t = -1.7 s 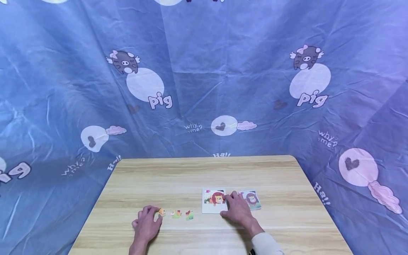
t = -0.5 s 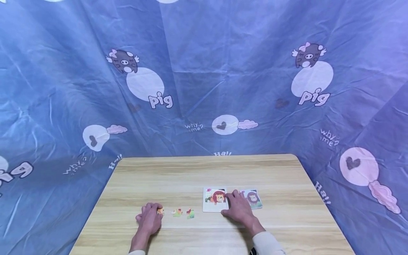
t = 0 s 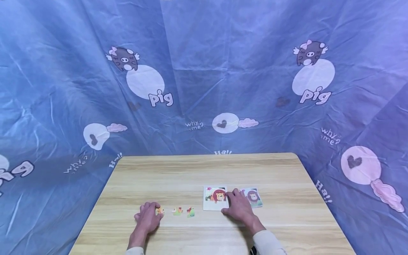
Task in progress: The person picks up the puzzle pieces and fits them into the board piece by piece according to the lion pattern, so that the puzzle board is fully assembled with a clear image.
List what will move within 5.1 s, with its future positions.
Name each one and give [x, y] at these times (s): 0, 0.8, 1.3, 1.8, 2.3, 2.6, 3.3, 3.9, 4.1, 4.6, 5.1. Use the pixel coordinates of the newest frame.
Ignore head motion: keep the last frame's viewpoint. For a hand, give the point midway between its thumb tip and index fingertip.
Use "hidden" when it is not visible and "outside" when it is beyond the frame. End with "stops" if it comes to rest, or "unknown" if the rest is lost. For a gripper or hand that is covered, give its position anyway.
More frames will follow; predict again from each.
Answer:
orange lion cub puzzle piece: [160, 210] [164, 210] [182, 203] [197, 202] [203, 200] [204, 200] [208, 202] stops
left hand: [163, 213] [167, 210] [186, 203] [201, 201] [205, 200] [207, 200] [210, 203] stops

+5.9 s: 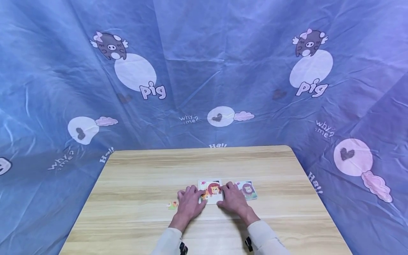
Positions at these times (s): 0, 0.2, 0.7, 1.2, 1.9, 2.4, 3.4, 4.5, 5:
yellow-green puzzle piece with red patch: [173, 205] [173, 205] [173, 205] [173, 205] [173, 205] [174, 207] [176, 204] [203, 200] [211, 200]
left hand: [209, 198] [208, 198] [204, 198] [191, 201] [180, 206] [174, 208] [176, 206] [204, 200] [211, 201]

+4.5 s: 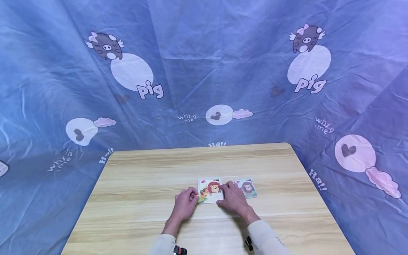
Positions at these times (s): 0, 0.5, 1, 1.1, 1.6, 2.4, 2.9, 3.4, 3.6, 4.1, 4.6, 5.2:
yellow-green puzzle piece with red patch: [201, 198] [209, 198] [211, 197] [212, 197] [211, 198] [212, 197] [212, 196] stops
left hand: [202, 198] [209, 199] [213, 197] [213, 197] [212, 200] [213, 199] [213, 198] [204, 198] [200, 198] [193, 200] [188, 201] [187, 203]

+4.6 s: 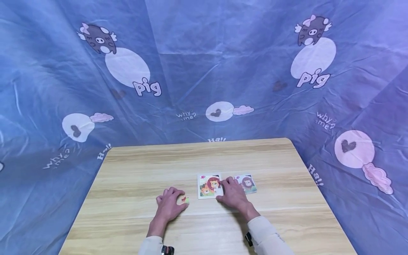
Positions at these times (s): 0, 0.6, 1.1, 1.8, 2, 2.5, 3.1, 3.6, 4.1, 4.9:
green corner puzzle piece with red patch: [185, 200] [185, 200] [186, 202] [198, 195] [204, 194] [210, 192] [217, 190] stops
left hand: [189, 201] [189, 204] [190, 202] [202, 195] [207, 193] [214, 189] [220, 188] [222, 188] [221, 191] [221, 191]

